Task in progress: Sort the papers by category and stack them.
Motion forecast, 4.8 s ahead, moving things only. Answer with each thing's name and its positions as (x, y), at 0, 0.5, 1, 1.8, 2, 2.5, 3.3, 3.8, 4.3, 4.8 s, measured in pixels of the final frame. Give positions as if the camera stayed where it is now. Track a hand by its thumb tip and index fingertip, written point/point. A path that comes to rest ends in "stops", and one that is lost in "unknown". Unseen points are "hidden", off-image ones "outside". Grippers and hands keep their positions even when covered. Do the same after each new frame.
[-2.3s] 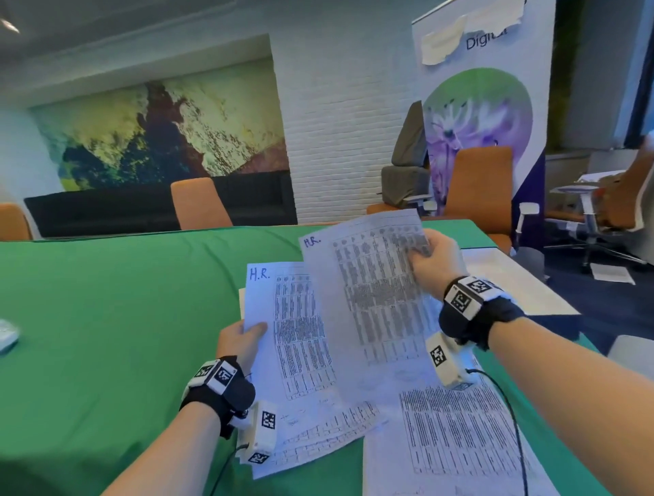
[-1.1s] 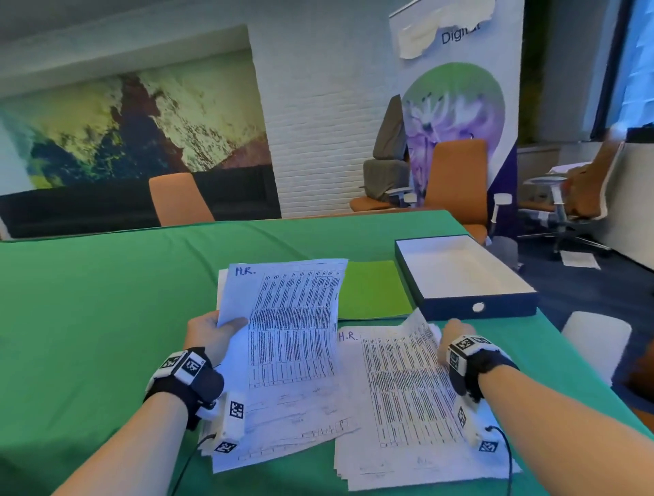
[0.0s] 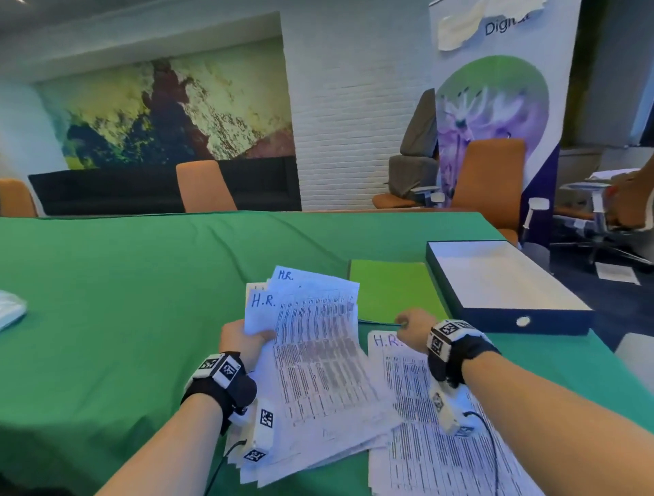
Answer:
bundle of sorted printed papers: (312, 376) (313, 374) (313, 377) (313, 380) (316, 383) (323, 343) (315, 364) (314, 367) (312, 364) (309, 345)
printed sheet marked H.R.: (312, 281) (330, 280) (329, 284) hidden hidden hidden hidden hidden hidden hidden
printed sheet marked H.R.: (429, 424) (429, 424) (446, 418) (385, 299) (338, 273) (325, 238) (309, 277) (309, 286) hidden hidden
printed sheet marked IT: hidden hidden hidden (442, 407) (442, 407) (442, 407) (442, 407) (446, 399) (402, 295) (393, 245)
left hand: (274, 331)/(269, 331) (278, 324)/(273, 318) (277, 326)/(269, 317) (266, 350)/(273, 345) (272, 346)/(278, 344) (269, 306)/(272, 302) (276, 324)/(280, 319) (274, 330)/(279, 328) (267, 343)/(271, 337) (259, 335)/(256, 327)
right hand: (398, 330)/(397, 321) (466, 390)/(492, 376) (480, 387)/(492, 357) (400, 269)/(400, 263) (365, 262)/(365, 253) (373, 282)/(373, 285) (436, 386)/(467, 347) (483, 354)/(477, 351) (436, 248)/(432, 245) (445, 217)/(439, 220)

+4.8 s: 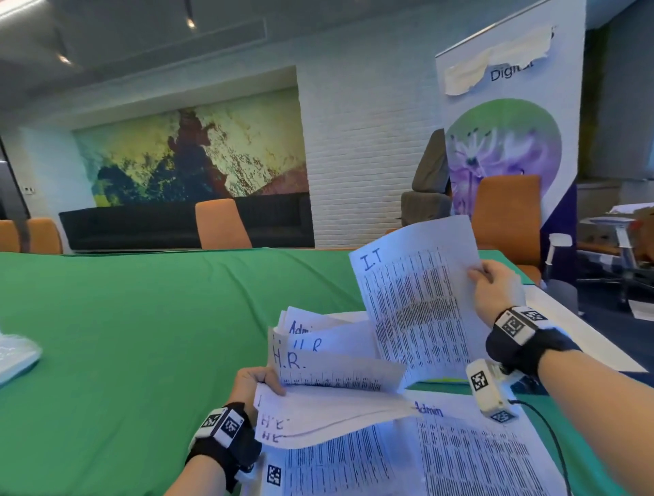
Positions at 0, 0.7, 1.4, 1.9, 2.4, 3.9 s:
bundle of sorted printed papers: (332, 414) (334, 421) (330, 415) (335, 391) (328, 363) (349, 359)
printed sheet marked IT: (421, 302) (413, 327) (434, 327) (436, 306) (446, 287) hidden
left hand: (277, 400)/(275, 392) (288, 399)/(295, 397) (279, 390)/(282, 388) (291, 378)/(291, 373) (289, 342)/(283, 341) (298, 356)/(292, 356)
right hand: (473, 269)/(467, 272) (460, 291)/(454, 295) (480, 295)/(469, 295) (475, 276)/(466, 276) (482, 250)/(473, 245) (410, 327)/(395, 317)

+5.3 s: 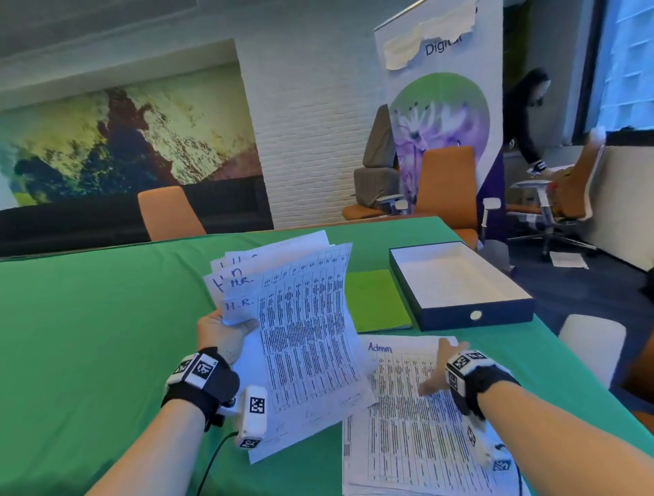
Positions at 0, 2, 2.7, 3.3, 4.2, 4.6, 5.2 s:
bundle of sorted printed papers: (296, 343) (289, 354) (280, 349) (275, 340) (282, 342) (279, 343) (267, 345)
printed sheet marked Admin: (414, 417) (382, 288) (373, 271) (345, 252) (361, 265) (354, 265) (353, 263)
left hand: (258, 322)/(247, 307) (242, 339)/(244, 338) (229, 329)/(231, 330) (222, 330)/(221, 327) (237, 346)/(240, 344) (224, 341)/(228, 338) (214, 347)/(212, 344)
right hand: (419, 390)/(445, 344) (409, 261)/(410, 260) (402, 247)/(399, 248) (376, 219)/(367, 214) (381, 243)/(376, 245) (370, 229)/(366, 232) (362, 222)/(356, 225)

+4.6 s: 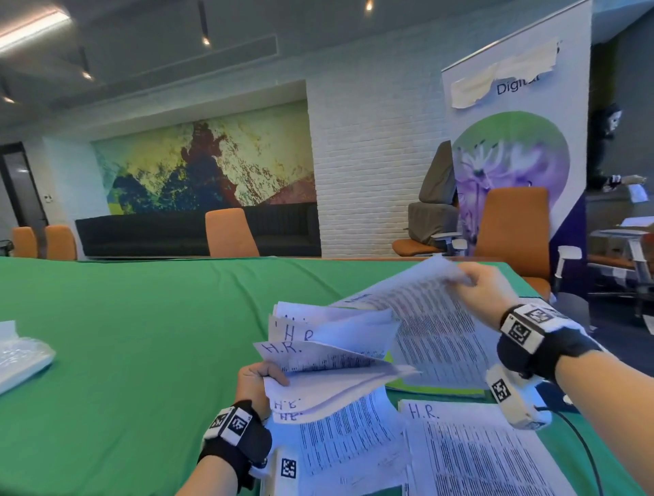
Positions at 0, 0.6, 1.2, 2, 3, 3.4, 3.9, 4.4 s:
bundle of sorted printed papers: (335, 397) (324, 398) (329, 393) (332, 399) (342, 422) (342, 427) (345, 427) (326, 440)
printed sheet marked Admin: (429, 322) (430, 320) (367, 293) hidden hidden hidden hidden hidden
printed sheet marked H.R.: (480, 455) (480, 455) (480, 455) (480, 455) (480, 455) (480, 455) outside (442, 403)
left hand: (278, 383)/(284, 383) (269, 390)/(269, 388) (267, 376)/(267, 375) (277, 376)/(280, 379) (302, 387)/(300, 356) (302, 391)/(300, 369) (303, 385)/(302, 366) (284, 390)/(287, 385)
right hand: (448, 282)/(444, 286) (441, 275)/(434, 277) (402, 306)/(402, 314) (376, 364)/(375, 367) (491, 487)/(521, 435) (501, 492)/(539, 428) (532, 407)/(521, 416) (454, 324)/(446, 329)

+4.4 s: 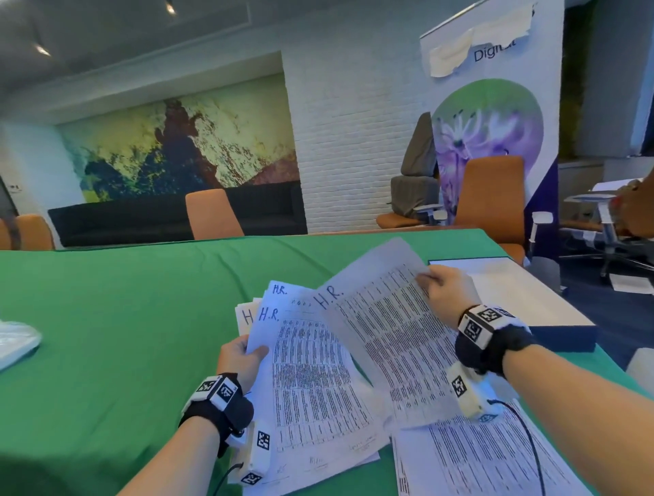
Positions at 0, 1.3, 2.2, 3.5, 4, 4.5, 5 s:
bundle of sorted printed papers: (307, 387) (306, 388) (296, 377) (303, 384) (301, 363) (310, 360) (324, 376)
printed sheet marked H.R.: (396, 332) (392, 293) (374, 268) (326, 274) (288, 273) (308, 258) (349, 270)
printed sheet marked H.R.: (480, 458) (480, 458) (480, 458) (480, 458) (480, 458) (480, 458) (473, 445)
left hand: (266, 347)/(269, 342) (260, 361)/(263, 360) (248, 353)/(246, 348) (254, 345)/(256, 340) (250, 333)/(252, 330) (272, 325)/(275, 316) (289, 329)/(291, 323)
right hand: (419, 277)/(412, 282) (434, 251)/(428, 246) (420, 223)/(407, 220) (340, 233)/(340, 238) (350, 307)/(337, 317) (394, 328)/(386, 313) (489, 414)/(489, 369)

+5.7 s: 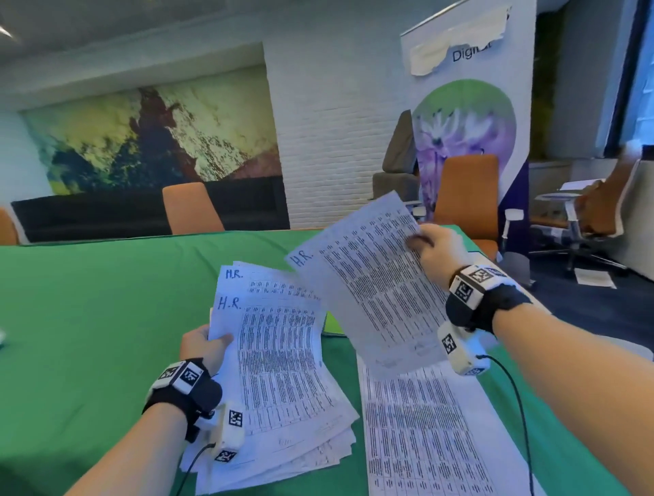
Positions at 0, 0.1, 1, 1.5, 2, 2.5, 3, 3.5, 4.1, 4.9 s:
bundle of sorted printed papers: (276, 376) (275, 380) (269, 381) (304, 366) (299, 375) (301, 379) (302, 379) (295, 377) (305, 385) (300, 377)
printed sheet marked H.R.: (376, 284) (367, 277) (270, 355) (319, 351) (320, 358) (321, 363) (319, 363) (312, 359) (307, 373) (292, 382)
printed sheet marked IT: (434, 435) (434, 435) (434, 435) (434, 435) (425, 421) (427, 423) (427, 386) (404, 321) (396, 309) (390, 291)
left hand: (231, 335)/(229, 331) (228, 336)/(229, 337) (221, 340)/(215, 329) (261, 323)/(248, 314) (261, 333)/(251, 325) (262, 337)/(254, 328) (264, 336)/(257, 327) (259, 339)/(252, 331) (254, 354)/(256, 349) (255, 360)/(259, 357)
right hand: (413, 241)/(403, 239) (409, 231)/(398, 228) (348, 344)/(351, 316) (434, 412)/(466, 407) (448, 410)/(463, 395) (441, 409)/(466, 392) (469, 352)/(471, 350) (468, 349)/(453, 346) (443, 283)/(434, 288) (439, 273)/(431, 269)

